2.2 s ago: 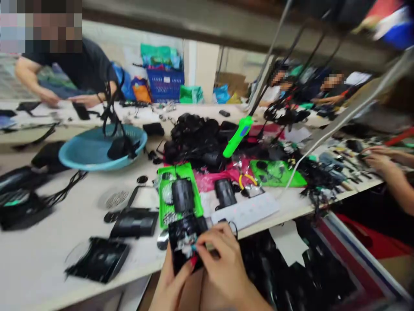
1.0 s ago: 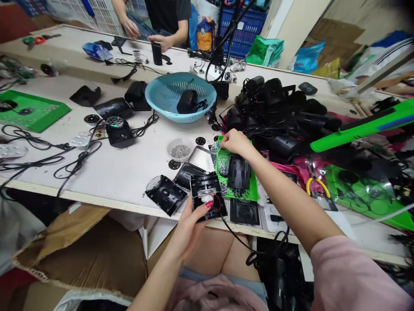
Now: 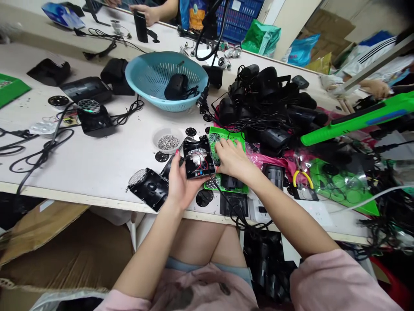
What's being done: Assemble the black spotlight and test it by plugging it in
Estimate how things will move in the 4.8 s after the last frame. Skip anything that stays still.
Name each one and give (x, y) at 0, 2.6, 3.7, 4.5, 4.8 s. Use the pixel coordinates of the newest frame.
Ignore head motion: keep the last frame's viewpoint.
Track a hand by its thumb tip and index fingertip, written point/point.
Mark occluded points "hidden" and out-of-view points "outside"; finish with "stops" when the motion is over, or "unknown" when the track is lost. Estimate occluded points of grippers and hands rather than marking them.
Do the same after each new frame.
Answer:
black spotlight body with power cord: (198, 158) (236, 216) (231, 204) stops
left hand: (180, 149)/(202, 150) (224, 207)/(230, 199) (239, 226)/(232, 208) (237, 228)/(232, 209) (235, 230)/(234, 208)
right hand: (216, 167)/(215, 151) (251, 165)/(231, 183) (250, 246)/(249, 254) (243, 242)/(249, 249) (248, 231)/(248, 226)

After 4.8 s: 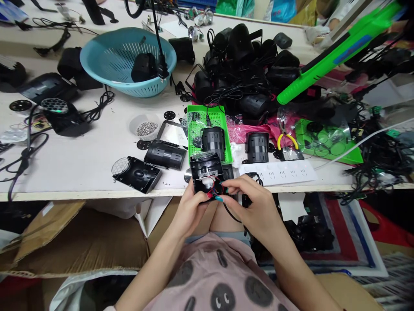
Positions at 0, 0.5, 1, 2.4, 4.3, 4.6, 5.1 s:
black spotlight body with power cord: (207, 175) (206, 178) (203, 177) (204, 178) (204, 171) (199, 174) (197, 176)
left hand: (212, 194)/(210, 176) (214, 189)/(208, 180) (213, 188)/(207, 177) (213, 191)/(207, 180) (215, 185)/(207, 171) (211, 186)/(203, 170) (208, 190)/(203, 175)
right hand: (224, 192)/(224, 188) (219, 184)/(216, 185) (221, 184)/(215, 182) (226, 185)/(215, 187) (266, 173)/(253, 174) (257, 162)/(244, 163) (217, 160)/(208, 130)

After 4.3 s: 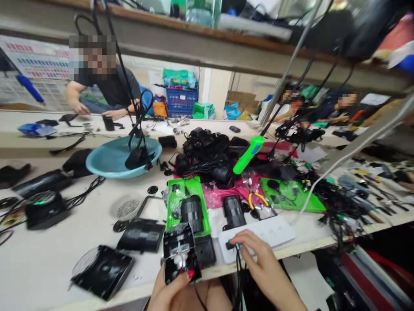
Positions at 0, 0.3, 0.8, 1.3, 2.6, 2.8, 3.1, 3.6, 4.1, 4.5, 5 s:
black spotlight body with power cord: (180, 253) (175, 259) (173, 261) (170, 262) (170, 276) (174, 275) (178, 275) (191, 276) (192, 285) (200, 290) (197, 297)
black curved housing cover: (192, 213) (192, 213) (192, 217) (192, 218) (173, 281) (176, 280) (181, 281) (192, 287) (193, 293) (200, 297) (197, 309)
left hand: (190, 270)/(186, 252) (186, 273)/(181, 251) (183, 281)/(180, 259) (153, 262)/(167, 251) (183, 285)/(173, 252) (188, 287)/(177, 251) (192, 290)/(180, 250) (208, 310)/(194, 267) (211, 307)/(198, 274) outside/(206, 275) outside/(201, 271)
right hand: (240, 244)/(229, 247) (229, 233)/(218, 236) (198, 235)/(187, 203) (198, 241)/(190, 200) (198, 302)/(170, 263) (199, 304)/(174, 262) (203, 302)/(176, 260) (192, 278)/(195, 225) (189, 264)/(185, 247) (196, 273)/(190, 233) (186, 285)/(198, 223)

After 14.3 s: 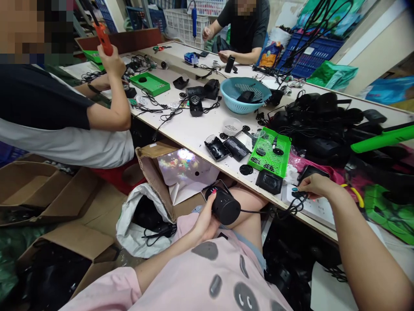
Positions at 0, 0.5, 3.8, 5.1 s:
black spotlight with bracket and cord: hidden hidden outside (246, 69)
left hand: (214, 193)/(221, 194) (210, 182)/(220, 182) outside unknown

